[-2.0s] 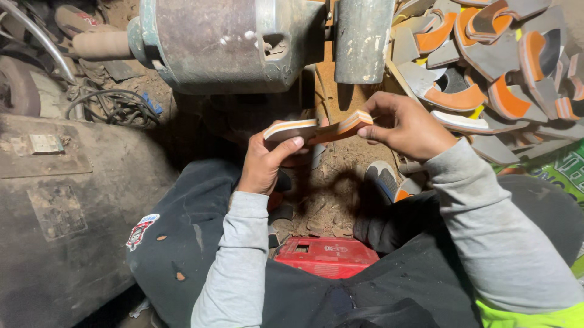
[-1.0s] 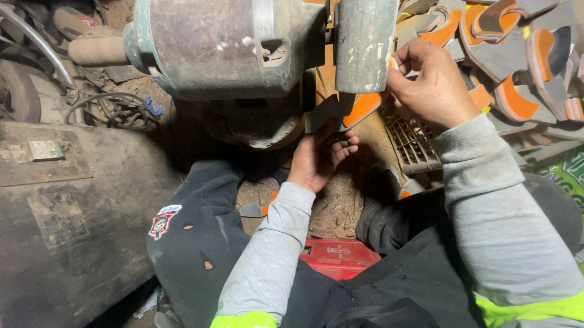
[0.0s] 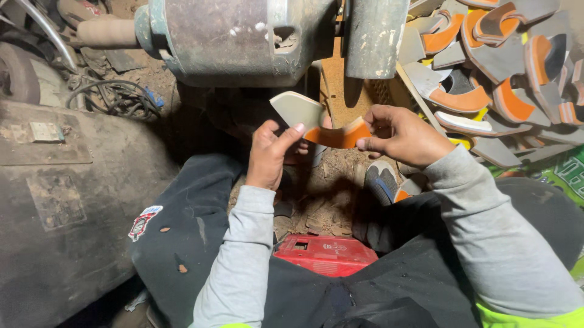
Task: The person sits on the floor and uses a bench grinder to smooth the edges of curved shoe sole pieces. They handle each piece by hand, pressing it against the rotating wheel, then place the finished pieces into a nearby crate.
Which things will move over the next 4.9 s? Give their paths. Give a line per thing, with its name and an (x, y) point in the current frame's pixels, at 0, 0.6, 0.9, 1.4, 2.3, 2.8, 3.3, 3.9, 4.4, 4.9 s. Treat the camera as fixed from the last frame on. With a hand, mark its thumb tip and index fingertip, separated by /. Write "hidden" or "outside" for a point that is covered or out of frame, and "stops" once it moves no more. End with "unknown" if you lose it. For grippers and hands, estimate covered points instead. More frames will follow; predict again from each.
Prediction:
curved orange and gray sole piece: (324, 136) (345, 117) (333, 122) (320, 135) (346, 122) (347, 115) (322, 134) (342, 145) (499, 168) hidden
left hand: (298, 128)/(299, 125) (321, 122)/(334, 123) (308, 123)/(314, 128) (295, 126)/(301, 124) (320, 128)/(333, 123) (324, 119)/(338, 114) (293, 125)/(295, 127) (316, 160)/(317, 139) (327, 192)/(326, 178) (296, 170)/(296, 167)
right hand: (358, 145)/(361, 135) (386, 83)/(391, 83) (369, 99)/(366, 89) (356, 136)/(363, 132) (382, 95)/(387, 93) (387, 73)/(388, 78) (358, 131)/(362, 126) (385, 148)/(382, 130) (518, 159)/(514, 149) (488, 178)/(488, 170)

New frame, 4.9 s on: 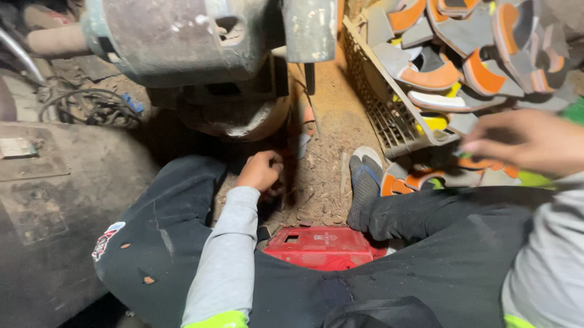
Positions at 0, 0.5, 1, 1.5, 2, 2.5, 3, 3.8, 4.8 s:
curved black and gray sole piece: hidden (277, 205) (279, 198) (335, 152) (315, 136) (368, 113) (367, 104) (355, 116) (353, 117)
left hand: (281, 163)/(282, 160) (272, 203)/(274, 190) (284, 199)/(284, 194) (323, 148)/(313, 133) (292, 126)/(317, 134) (383, 146)/(387, 154) (372, 127)/(381, 138) (379, 145)/(384, 157) (379, 146)/(364, 128)
right hand: (470, 153)/(471, 145) (347, 155)/(355, 141) (344, 153)/(352, 136) (364, 117)/(375, 102) (340, 146)/(330, 126) (346, 77)/(339, 82) (336, 59)/(335, 52) (338, 78)/(341, 76) (340, 115)/(339, 82)

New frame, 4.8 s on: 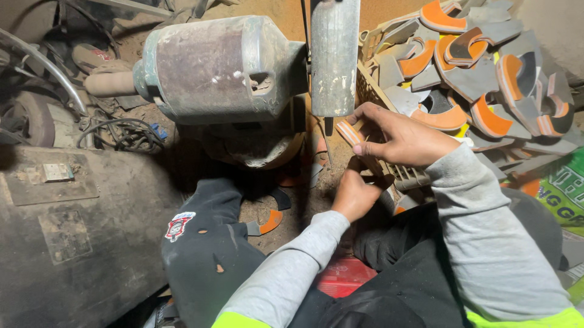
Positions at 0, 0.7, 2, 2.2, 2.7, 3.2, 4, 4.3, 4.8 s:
curved black and gray sole piece: (365, 152) (363, 141) (361, 147) (354, 145) (347, 139) (345, 136) (362, 149) (367, 147) (361, 144)
left hand: (390, 180)/(375, 161) (406, 162)/(402, 152) (375, 168)/(383, 155) (366, 162)/(372, 165) (351, 147)/(356, 158) (347, 146)/(352, 158) (388, 186)/(374, 170) (385, 186)/(371, 166) (394, 179)/(387, 157)
right hand: (353, 151)/(352, 121) (354, 138)/(348, 102) (352, 111)/(354, 107) (350, 108)/(348, 100) (343, 103)/(341, 94) (341, 103)/(341, 93) (360, 132)/(355, 117) (360, 132)/(357, 114) (350, 127)/(348, 110)

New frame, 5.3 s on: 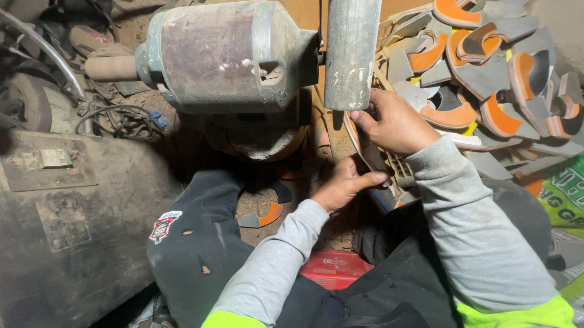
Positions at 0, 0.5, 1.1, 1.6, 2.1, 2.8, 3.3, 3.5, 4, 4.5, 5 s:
curved black and gray sole piece: (361, 144) (353, 136) (352, 124) (357, 144) (384, 157) (362, 137) (362, 130) (360, 132) (359, 137) (358, 134) (353, 124)
left hand: (382, 177)/(384, 154) (356, 157)/(360, 154) (352, 138)/(360, 141) (384, 175)/(384, 161) (388, 197)/(377, 171) (402, 165)/(408, 151) (408, 157)/(414, 145) (399, 164)/(407, 145) (375, 162)/(381, 141) (353, 151)/(356, 136) (351, 138)/(352, 134)
right hand: (354, 113)/(351, 102) (352, 105)/(351, 94) (343, 94)/(352, 82) (355, 121)/(350, 99) (390, 152)/(379, 121) (362, 136)/(372, 118) (371, 135)/(363, 99) (360, 123)/(368, 98) (357, 110)/(369, 85) (355, 89)/(373, 80) (347, 79)/(373, 68)

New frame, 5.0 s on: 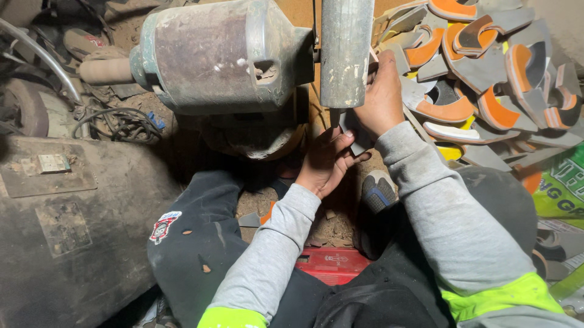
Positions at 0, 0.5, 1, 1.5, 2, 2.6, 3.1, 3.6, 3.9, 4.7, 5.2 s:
curved black and gray sole piece: (351, 121) (367, 157) (373, 144) (360, 127) (370, 136) (355, 127) (359, 118) (372, 143) (384, 150) (367, 146) (361, 132)
left hand: (349, 135)/(351, 131) (397, 173)/(405, 170) (407, 164)/(415, 151) (421, 141)/(420, 137) (390, 158)/(400, 158) (354, 139)/(356, 136) (347, 123)/(353, 121) (418, 166)/(422, 166) (400, 174)/(396, 173) (397, 169)/(403, 158) (415, 169)/(425, 155)
right hand: (344, 76)/(369, 64) (354, 132)/(354, 117) (365, 134)/(364, 109) (377, 127)/(382, 112) (354, 108)/(354, 82) (346, 82)/(346, 78) (345, 68)/(342, 64) (363, 126)/(366, 102) (382, 130)/(376, 123) (363, 123)/(366, 105) (360, 126)/(369, 107)

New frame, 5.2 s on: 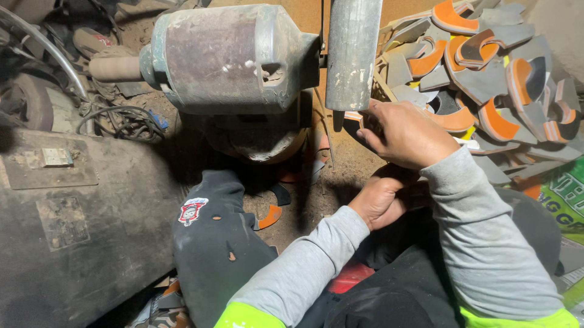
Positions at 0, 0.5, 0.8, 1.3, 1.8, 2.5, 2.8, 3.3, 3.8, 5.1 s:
curved black and gray sole piece: (362, 138) (364, 136) (367, 140) (362, 142) (352, 131) (353, 124) (354, 132) (372, 167) (364, 143) (378, 174)
left hand: (415, 177)/(426, 164) (414, 173)/(423, 161) (404, 175)/(415, 161) (373, 164)/(377, 160) (358, 149)/(361, 147) (358, 134)/(360, 129) (362, 146)/(364, 140) (397, 190)/(399, 181) (361, 174)/(362, 155) (417, 186)/(425, 188)
right hand: (362, 132)/(371, 114) (358, 127)/(371, 115) (360, 119)/(375, 107) (357, 103)/(363, 88) (353, 89)/(365, 85) (354, 75)/(368, 75) (355, 85)/(365, 82) (368, 136)/(364, 140) (374, 122)/(369, 124) (362, 157)/(353, 139)

